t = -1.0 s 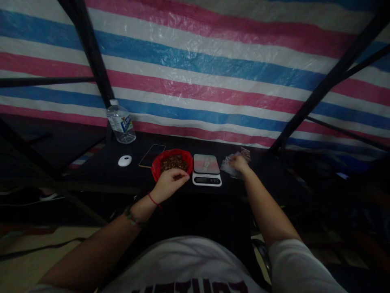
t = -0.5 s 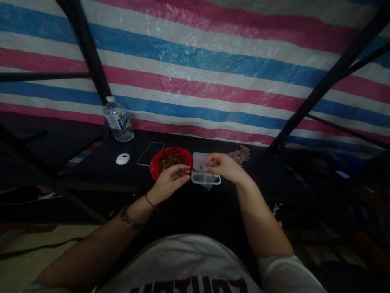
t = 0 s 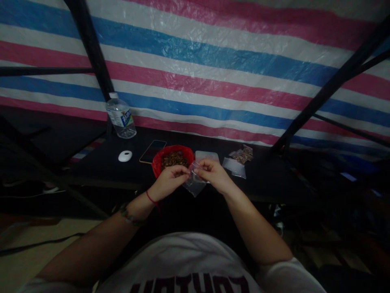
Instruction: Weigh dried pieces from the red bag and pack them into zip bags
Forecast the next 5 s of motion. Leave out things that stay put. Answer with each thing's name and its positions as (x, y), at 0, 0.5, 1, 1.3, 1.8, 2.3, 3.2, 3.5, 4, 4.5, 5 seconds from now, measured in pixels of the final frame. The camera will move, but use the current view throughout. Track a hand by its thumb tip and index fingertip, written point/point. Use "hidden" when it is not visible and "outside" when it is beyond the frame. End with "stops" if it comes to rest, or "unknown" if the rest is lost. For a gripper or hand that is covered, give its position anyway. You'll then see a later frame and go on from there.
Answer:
small clear zip bag: (195, 181) (185, 183) (184, 189) (185, 188) (191, 176) (190, 176) (192, 180) (190, 174) (191, 173) (193, 183) (194, 185)
left hand: (190, 176)/(190, 178) (185, 178)/(178, 175) (192, 182)/(185, 185) (190, 180)/(190, 181) (193, 178)/(191, 174) (190, 176)/(193, 175) (192, 180)/(190, 181) (188, 182)/(186, 183) (190, 175)/(184, 167) (190, 180)/(187, 174) (190, 180)/(192, 177)
right hand: (194, 170)/(197, 172) (194, 183)/(195, 185) (193, 189)/(195, 189) (195, 186)/(195, 187) (191, 179)/(189, 181) (192, 178)/(192, 180) (195, 179)/(194, 185) (195, 180)/(195, 186) (197, 169)/(195, 158) (191, 176)/(191, 180) (192, 176)/(192, 183)

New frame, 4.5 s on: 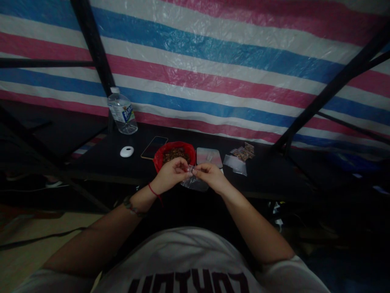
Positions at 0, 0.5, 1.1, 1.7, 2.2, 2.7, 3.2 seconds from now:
small clear zip bag: (194, 179) (196, 181) (202, 172) (196, 174) (196, 175) (195, 178) (195, 179)
left hand: (192, 175)/(189, 170) (191, 176)/(193, 173) (175, 160)/(176, 156) (181, 163)/(184, 160) (190, 170)/(190, 172) (192, 173)/(191, 175) (191, 175)/(190, 179)
right hand: (192, 172)/(193, 176) (193, 172)/(193, 178) (201, 165)/(202, 172) (199, 170)/(200, 168) (196, 170)/(196, 170) (194, 172)/(193, 172) (194, 174)/(193, 174)

